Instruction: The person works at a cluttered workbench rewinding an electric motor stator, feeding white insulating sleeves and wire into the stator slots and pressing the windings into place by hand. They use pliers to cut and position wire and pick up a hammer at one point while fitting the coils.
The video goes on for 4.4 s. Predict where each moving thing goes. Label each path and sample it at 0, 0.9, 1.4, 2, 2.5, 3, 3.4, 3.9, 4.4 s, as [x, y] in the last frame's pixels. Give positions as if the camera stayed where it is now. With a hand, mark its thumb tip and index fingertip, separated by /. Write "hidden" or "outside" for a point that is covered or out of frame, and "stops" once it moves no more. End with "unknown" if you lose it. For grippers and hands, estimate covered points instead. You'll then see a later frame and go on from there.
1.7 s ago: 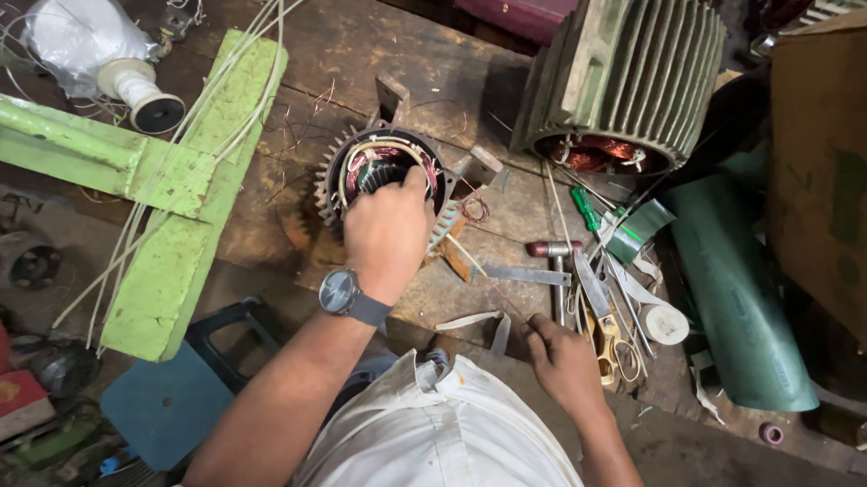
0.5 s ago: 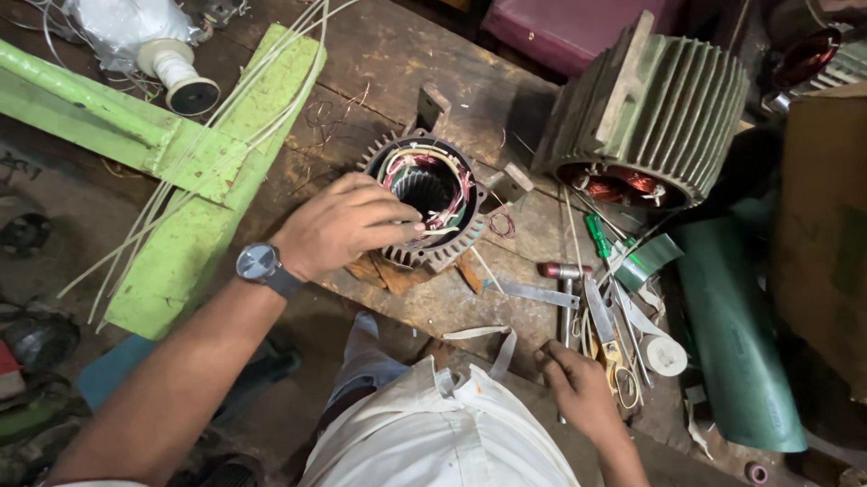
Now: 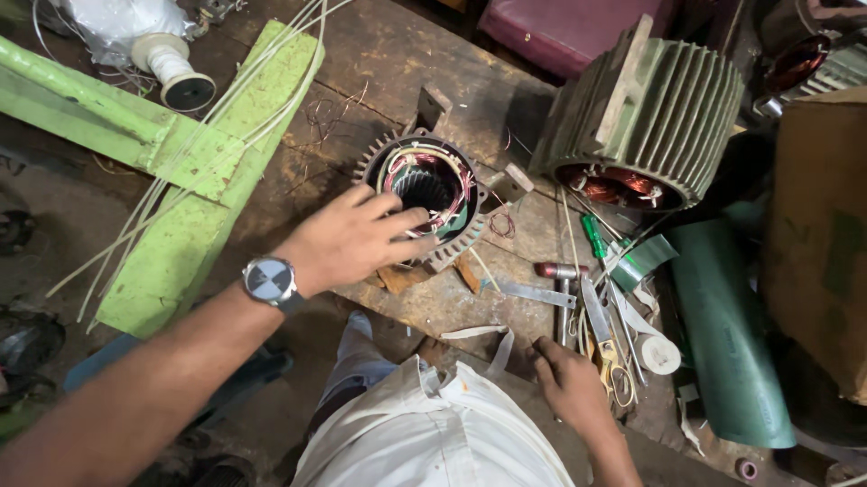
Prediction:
copper lead wire: [500, 223] [500, 223] [500, 223] [500, 223] [500, 223] [500, 223] [500, 223] [515, 223] [504, 242]
left hand: [386, 241]/[434, 236] [402, 236]/[415, 214] [395, 248]/[438, 237] [438, 236]/[428, 218] [436, 225]/[426, 228] [462, 212]/[440, 220] [467, 225]/[439, 218] [492, 216]/[508, 195] [486, 210]/[492, 199]
right hand: [532, 357]/[536, 349] [534, 356]/[537, 353] [534, 350]/[538, 355] [528, 359]/[530, 366] [526, 358]/[530, 363] [527, 355]/[530, 362] [549, 346]/[560, 345] [522, 222]/[532, 198] [553, 263]/[533, 244]

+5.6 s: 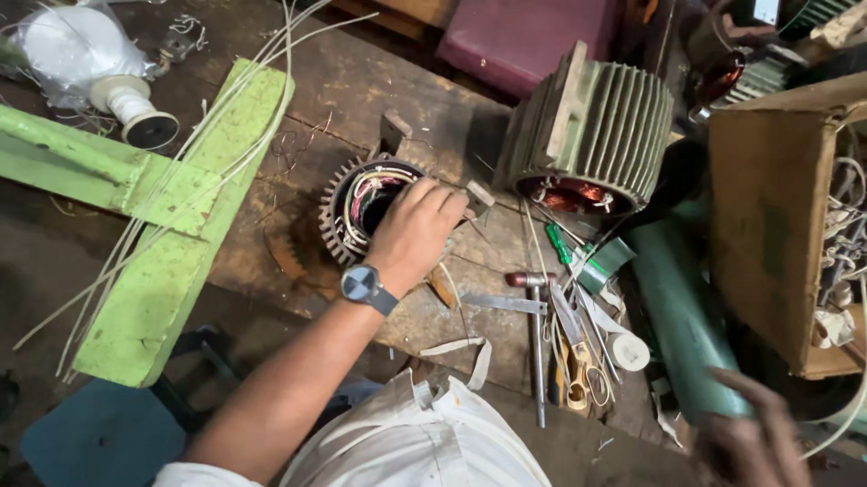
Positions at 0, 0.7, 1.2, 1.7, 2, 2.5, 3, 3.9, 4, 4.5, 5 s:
white insulating sleeve: hidden hidden hidden hidden hidden hidden hidden [460, 269] [447, 268] [466, 251] [602, 428]
copper lead wire: [481, 234] [480, 245] [480, 252] [466, 290] [448, 294] [412, 301] [470, 275] [452, 322] [448, 318] [473, 307] [498, 297]
left hand: [454, 212]/[461, 203] [605, 270]/[623, 276] [453, 225]/[462, 216] [444, 241]/[449, 226] [466, 344]/[461, 328] [415, 364]/[412, 359] [487, 335]/[486, 332] [460, 364]/[450, 355] [458, 360]/[448, 354] [442, 317]/[443, 300] [451, 246]/[458, 233]
right hand: [707, 409]/[700, 385] [452, 371]/[442, 339] [503, 283]/[503, 267] [474, 310]/[475, 311] [471, 352]/[472, 345] [580, 351]/[582, 337] [610, 382]/[614, 376] [469, 307]/[464, 298] [454, 301]/[451, 291] [482, 293]/[472, 311] [599, 418]/[592, 438]

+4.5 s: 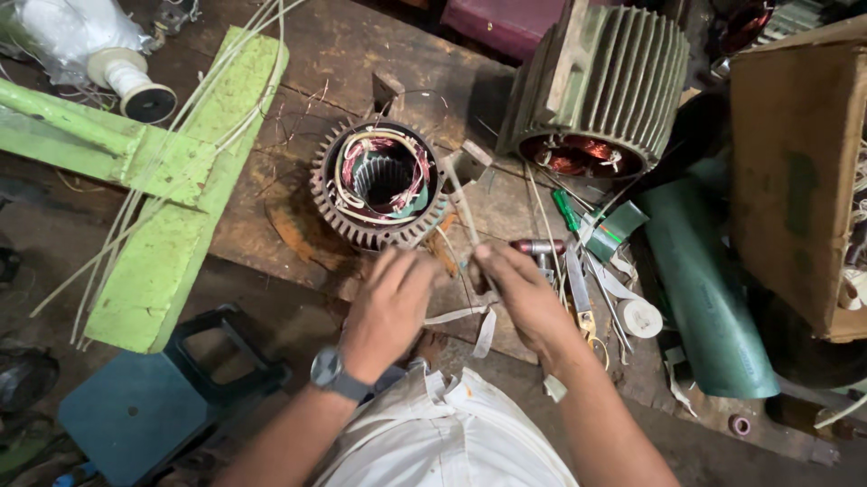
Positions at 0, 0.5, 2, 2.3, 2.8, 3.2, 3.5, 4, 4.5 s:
yellow-handled pliers: hidden hidden [587, 334] [587, 334] [585, 315] [606, 355] [595, 345] [612, 343] [612, 309]
brass-handled scissors: [583, 311] [583, 311] [595, 318] [598, 316] [633, 280] stops
white insulating sleeve: [465, 214] [610, 392] [596, 342] [609, 348] [629, 357] [644, 364] [629, 365] hidden hidden
copper lead wire: [473, 272] [498, 261] [490, 279] [496, 283] [486, 278] [489, 265] [498, 265] hidden hidden
left hand: [439, 281]/[441, 264] [449, 209]/[456, 196] [559, 383]/[571, 379] [564, 379]/[582, 374] [583, 355]/[576, 341] [597, 318]/[593, 307] [606, 312]/[602, 302] [553, 291]/[562, 284] [447, 207]/[460, 197]
right hand: [481, 256]/[472, 276] [604, 381]/[597, 402] [582, 357]/[609, 344] [603, 342]/[627, 323] [563, 347]/[586, 331] [581, 393]/[582, 379] [568, 384]/[571, 356] [584, 368]/[590, 359] [619, 331]/[624, 324]

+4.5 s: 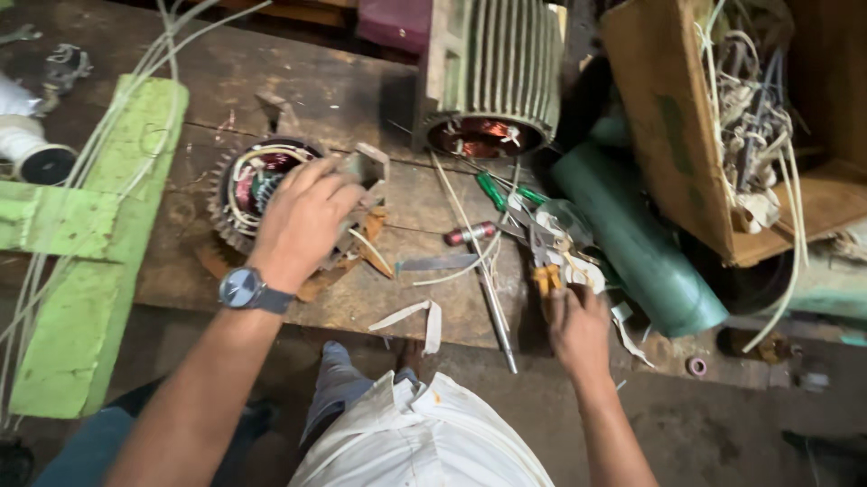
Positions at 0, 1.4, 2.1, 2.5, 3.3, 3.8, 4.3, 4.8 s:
white insulating sleeve: hidden [682, 349] [673, 343] [640, 350] [474, 217] [365, 209] stops
copper lead wire: hidden [406, 238] [381, 232] [381, 227] [385, 191] hidden hidden hidden
left hand: [350, 207]/[361, 195] [497, 296]/[503, 275] [503, 292]/[496, 272] [504, 295]/[497, 264] [354, 192]/[366, 169] [395, 272]/[421, 247] [354, 243]/[380, 215] [328, 328]/[324, 304]
right hand: [558, 296]/[564, 289] [572, 315]/[591, 304] [562, 310]/[582, 299] [534, 310]/[549, 302] [404, 200]/[413, 202] [470, 317]/[460, 309] [477, 340]/[481, 308] [515, 309]/[510, 290]

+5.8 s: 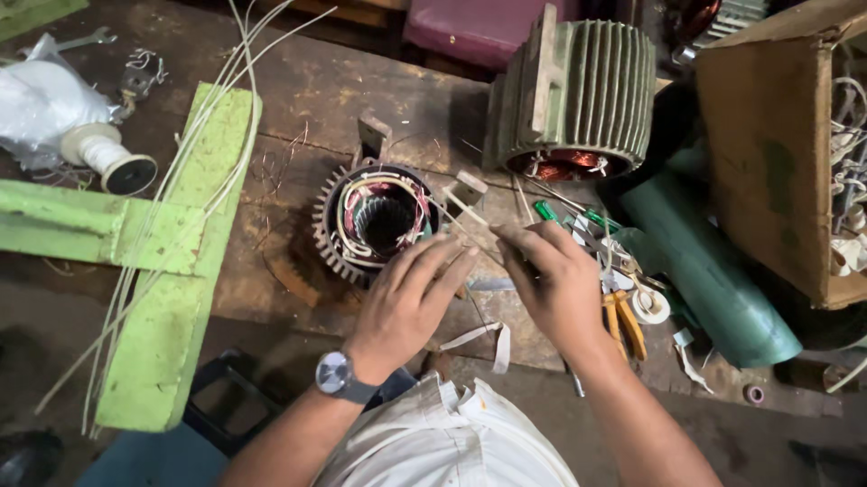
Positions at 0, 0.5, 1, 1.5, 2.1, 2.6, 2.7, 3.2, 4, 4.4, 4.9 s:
brass-handled scissors: [637, 271] [637, 271] [637, 271] [637, 271] [626, 271] [631, 272] [638, 273] [632, 268] [623, 260] [618, 254] [618, 254]
white insulating sleeve: [485, 225] [494, 256] [535, 310] [677, 369] [737, 214] [645, 154] [642, 163] [660, 232] [709, 269] [738, 291] [852, 394]
green insulation paper strip: [667, 253] [667, 253] [667, 253] [667, 253] hidden hidden hidden [662, 436] [666, 414] [668, 400] hidden
left hand: [442, 287]/[470, 252] [451, 260]/[466, 237] [449, 258]/[462, 239] [541, 322]/[545, 308] [557, 286]/[555, 284] [571, 263]/[564, 258] [578, 266]/[572, 263] [595, 281]/[591, 278] [671, 372]/[679, 362] [630, 381]/[658, 370] [589, 340]/[615, 325]
right hand: [505, 253]/[503, 231] [506, 285]/[504, 262] [522, 322]/[520, 300] [542, 354]/[555, 340] [637, 303]/[641, 280] [651, 301]/[655, 288] [659, 306]/[662, 294] [630, 358]/[628, 369] [636, 278]/[638, 255] [665, 345]/[643, 337] [693, 361]/[698, 349]

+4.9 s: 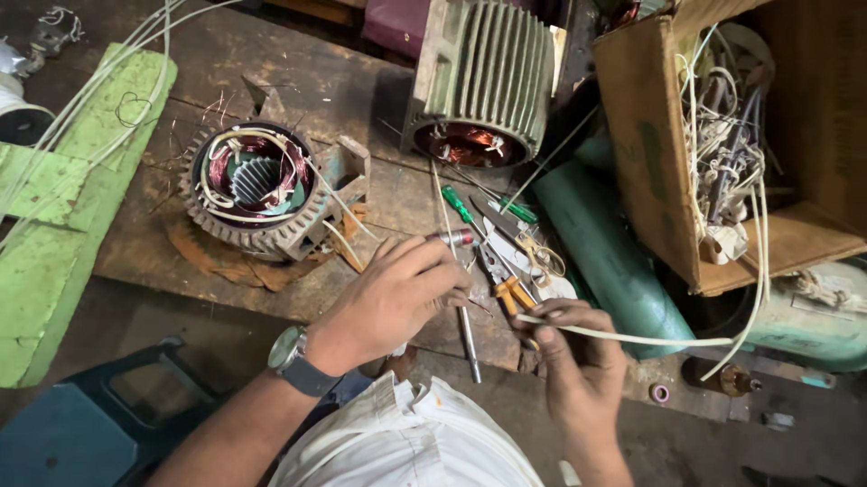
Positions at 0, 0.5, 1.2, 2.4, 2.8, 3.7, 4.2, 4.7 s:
white insulating sleeve: [630, 338] [591, 322] [465, 272] [331, 176] [331, 176] [309, 196] [318, 130] [332, 129]
left hand: [440, 302]/[463, 287] [436, 294]/[466, 278] [342, 210]/[357, 189] [317, 184]/[337, 168] [307, 162]/[322, 143] [357, 310]/[371, 308] [317, 272]/[322, 273] [339, 249]/[345, 266]
right hand: [545, 330]/[552, 319] [526, 318]/[540, 304] [438, 264]/[445, 254] [460, 324]/[456, 286] [475, 278]/[471, 257] [385, 268]/[321, 247] [374, 227]/[346, 204] [383, 194]/[358, 184]

